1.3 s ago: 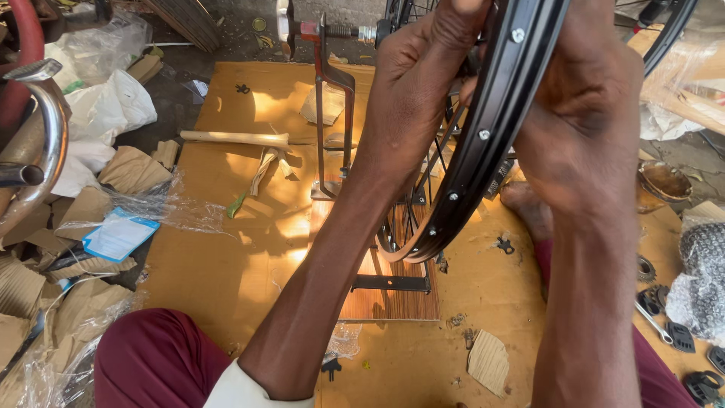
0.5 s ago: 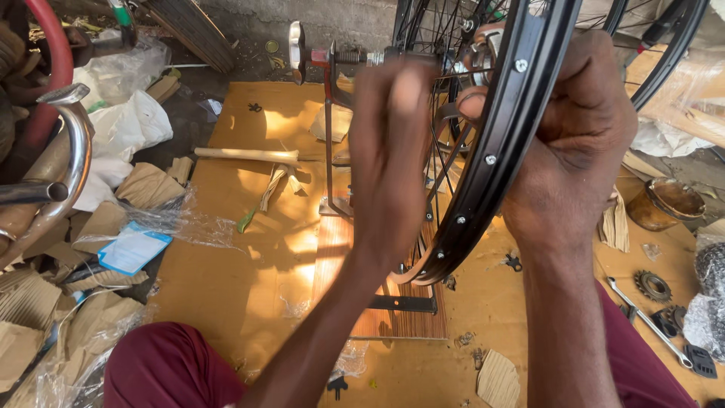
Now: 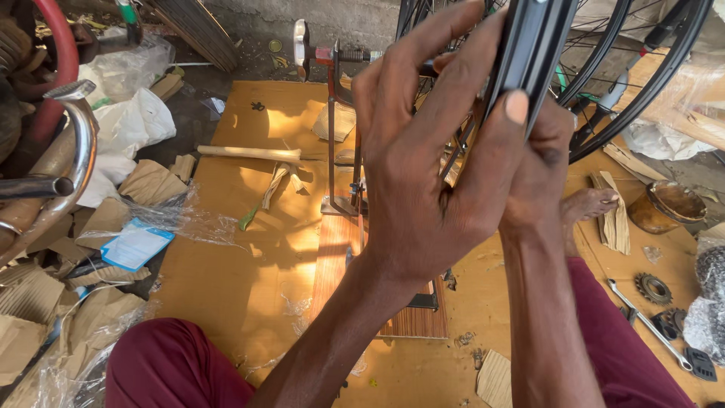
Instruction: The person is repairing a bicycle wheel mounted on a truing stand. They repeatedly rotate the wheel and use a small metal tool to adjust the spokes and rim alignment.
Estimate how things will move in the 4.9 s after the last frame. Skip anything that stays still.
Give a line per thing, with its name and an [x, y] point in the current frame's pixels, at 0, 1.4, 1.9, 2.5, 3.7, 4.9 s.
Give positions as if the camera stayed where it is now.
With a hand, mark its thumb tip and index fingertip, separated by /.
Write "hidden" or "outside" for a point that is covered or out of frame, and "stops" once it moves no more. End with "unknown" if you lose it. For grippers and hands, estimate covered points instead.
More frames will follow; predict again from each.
black bicycle wheel: [510, 79] [483, 139] [486, 141] [501, 110] [488, 131] [494, 117]
round metal spoke wrench: hidden [481, 88] [479, 71] hidden hidden hidden
left hand: [505, 115]/[486, 42] [462, 55]/[506, 63] [465, 214]/[457, 178] [501, 139]/[487, 90] [473, 42]/[495, 108] [486, 154]/[467, 108]
right hand: [493, 106]/[486, 100] [470, 110]/[486, 57] [457, 94]/[490, 57] [574, 13]/outside [481, 113]/[511, 45] [518, 51]/[533, 45]

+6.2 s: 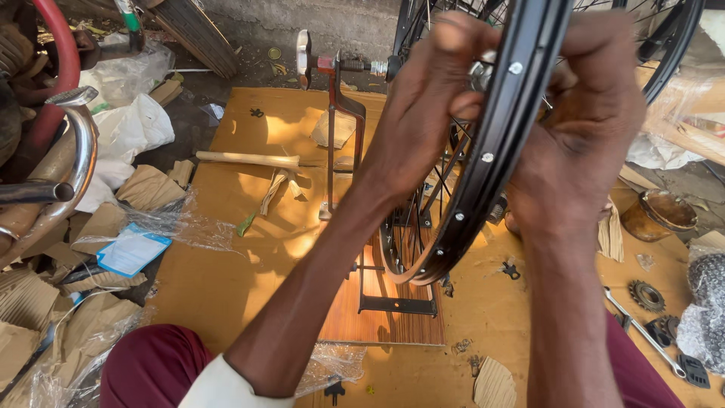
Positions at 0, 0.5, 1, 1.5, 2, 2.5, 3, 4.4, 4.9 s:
black bicycle wheel: [481, 142] [489, 132] [504, 77] [502, 92] [487, 144] [483, 143] [485, 146] [497, 90] [480, 149]
round metal spoke wrench: [481, 75] [480, 63] [480, 63] [480, 63] [481, 66] [483, 70] [482, 70] [485, 54] [487, 51]
left hand: [451, 48]/[494, 69] [472, 189]/[462, 137] [510, 91]/[490, 17] [529, 76]/[500, 17] [489, 57]/[527, 29] [441, 34]/[483, 98] [445, 29]/[508, 47] [509, 59]/[502, 26] [469, 26]/[523, 61]
right hand: [460, 80]/[519, 66] [504, 76]/[502, 77] [517, 78]/[520, 56] [513, 63]/[495, 52] [499, 66]/[516, 62] [473, 59]/[500, 32] [457, 75]/[496, 39] [486, 41]/[514, 36] [484, 95]/[514, 50]

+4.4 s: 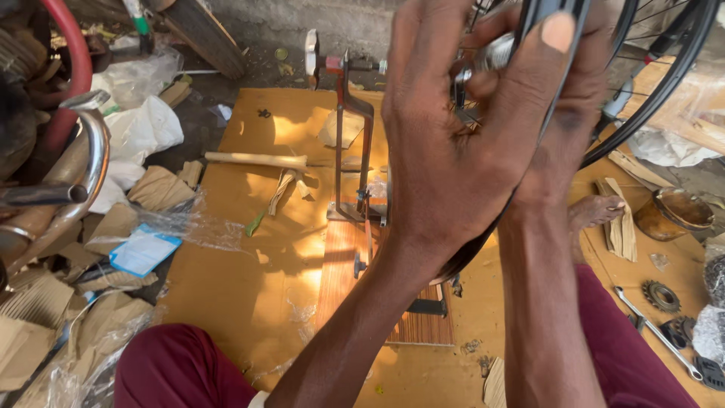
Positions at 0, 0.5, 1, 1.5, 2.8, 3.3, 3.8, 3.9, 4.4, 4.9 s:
black bicycle wheel: [510, 91] [491, 149] [494, 153] [483, 185] [457, 197] [454, 198] [450, 200] [451, 199] [455, 199] [460, 193]
round metal spoke wrench: [496, 53] [498, 50] [500, 46] hidden [488, 289] [463, 281] [476, 275] [472, 275] [479, 279] [470, 273]
left hand: [523, 59]/[515, 25] [480, 25]/[534, 60] [470, 39]/[505, 84] [544, 39]/[508, 106] [434, 254]/[408, 228] [426, 233]/[405, 231] [423, 236]/[403, 232] [422, 234]/[404, 231] [428, 240]/[406, 235] [441, 248]/[418, 239]
right hand: [497, 40]/[526, 34] [495, 95]/[526, 48] [526, 69]/[543, 69] [492, 131]/[510, 136] [473, 300]/[485, 276] [477, 272]/[455, 276] [493, 276]/[472, 271] [494, 273]/[467, 276] [502, 274]/[469, 276] [496, 272]/[466, 277]

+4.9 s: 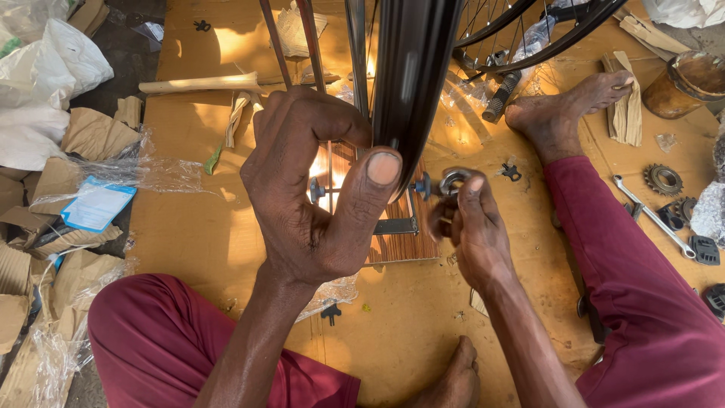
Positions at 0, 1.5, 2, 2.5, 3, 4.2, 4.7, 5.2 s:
black bicycle wheel: [408, 79] [407, 76] [406, 83] [403, 76] [391, 78] outside outside [447, 10]
round metal spoke wrench: [453, 182] [450, 193] [448, 195] [447, 194] [449, 184] outside outside outside
left hand: [388, 156]/[366, 149] [392, 161]/[368, 167] [390, 165]/[374, 184] [378, 198]/[374, 188] [363, 208]/[366, 180] outside outside outside
right hand: [479, 178]/[450, 188] [470, 185]/[445, 191] [467, 185]/[443, 192] [439, 203]/[442, 180] [431, 203]/[453, 164] outside outside outside

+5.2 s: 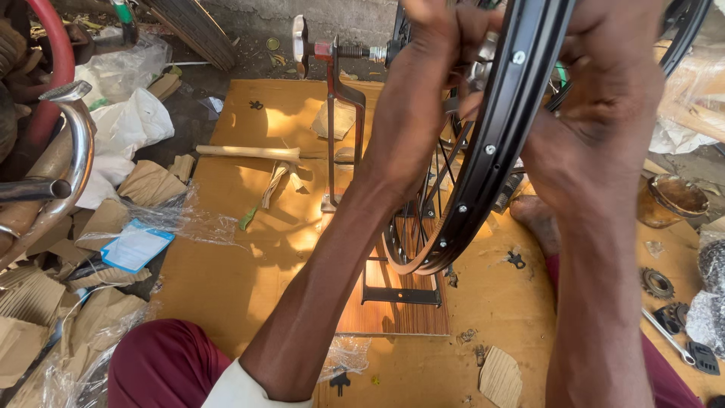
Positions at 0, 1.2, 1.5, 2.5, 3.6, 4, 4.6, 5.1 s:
black bicycle wheel: [481, 136] [512, 82] [504, 82] [478, 138] [510, 71] [510, 70] [496, 98] [483, 155]
round metal spoke wrench: [483, 62] [491, 33] [493, 26] hidden [483, 53] [477, 61] [481, 50] [481, 54]
left hand: [428, 22]/[502, 61] [502, 121]/[487, 65] [532, 30]/outside [485, 5]/[518, 38] [513, 89]/[495, 16] [505, 88]/[494, 21] [512, 68]/[498, 36] [434, 40]/[487, 68]
right hand: [471, 93]/[521, 57] [517, 48]/[529, 46] [493, 59]/[507, 43] [468, 93]/[516, 18] [507, 69]/[497, 62] [506, 54]/[506, 50] [496, 69]/[501, 60] [488, 53]/[512, 48]

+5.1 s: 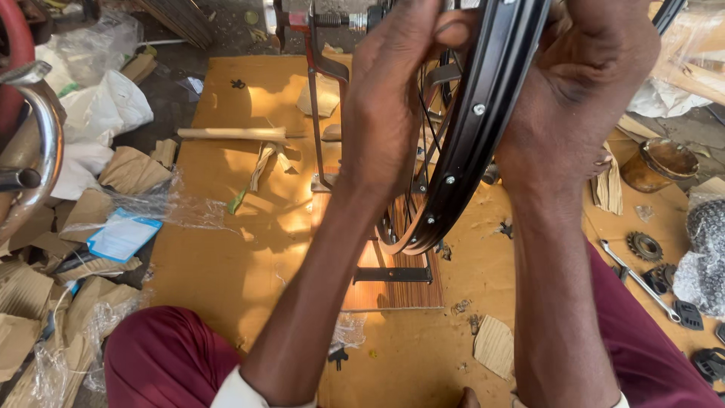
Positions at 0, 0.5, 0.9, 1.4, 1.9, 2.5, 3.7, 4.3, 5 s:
black bicycle wheel: [470, 122] [470, 120] [476, 98] [498, 11] [489, 19] [470, 91] outside outside [461, 98]
round metal spoke wrench: [466, 13] [466, 17] [468, 30] [465, 26] [462, 23] hidden hidden [463, 37] hidden
left hand: outside/[472, 27] outside/[439, 18] [463, 159]/[451, 108] [486, 47]/outside [503, 21]/outside outside/[484, 41] [475, 58]/outside [484, 48]/outside [449, 0]/[483, 61]
right hand: [473, 11]/[498, 4] [463, 35]/[497, 19] [498, 28]/[520, 17] [485, 17]/[494, 3] [460, 18]/[467, 13] [472, 34]/[495, 21] [475, 44]/[480, 49] [471, 47]/[473, 11] [466, 73]/[487, 14]

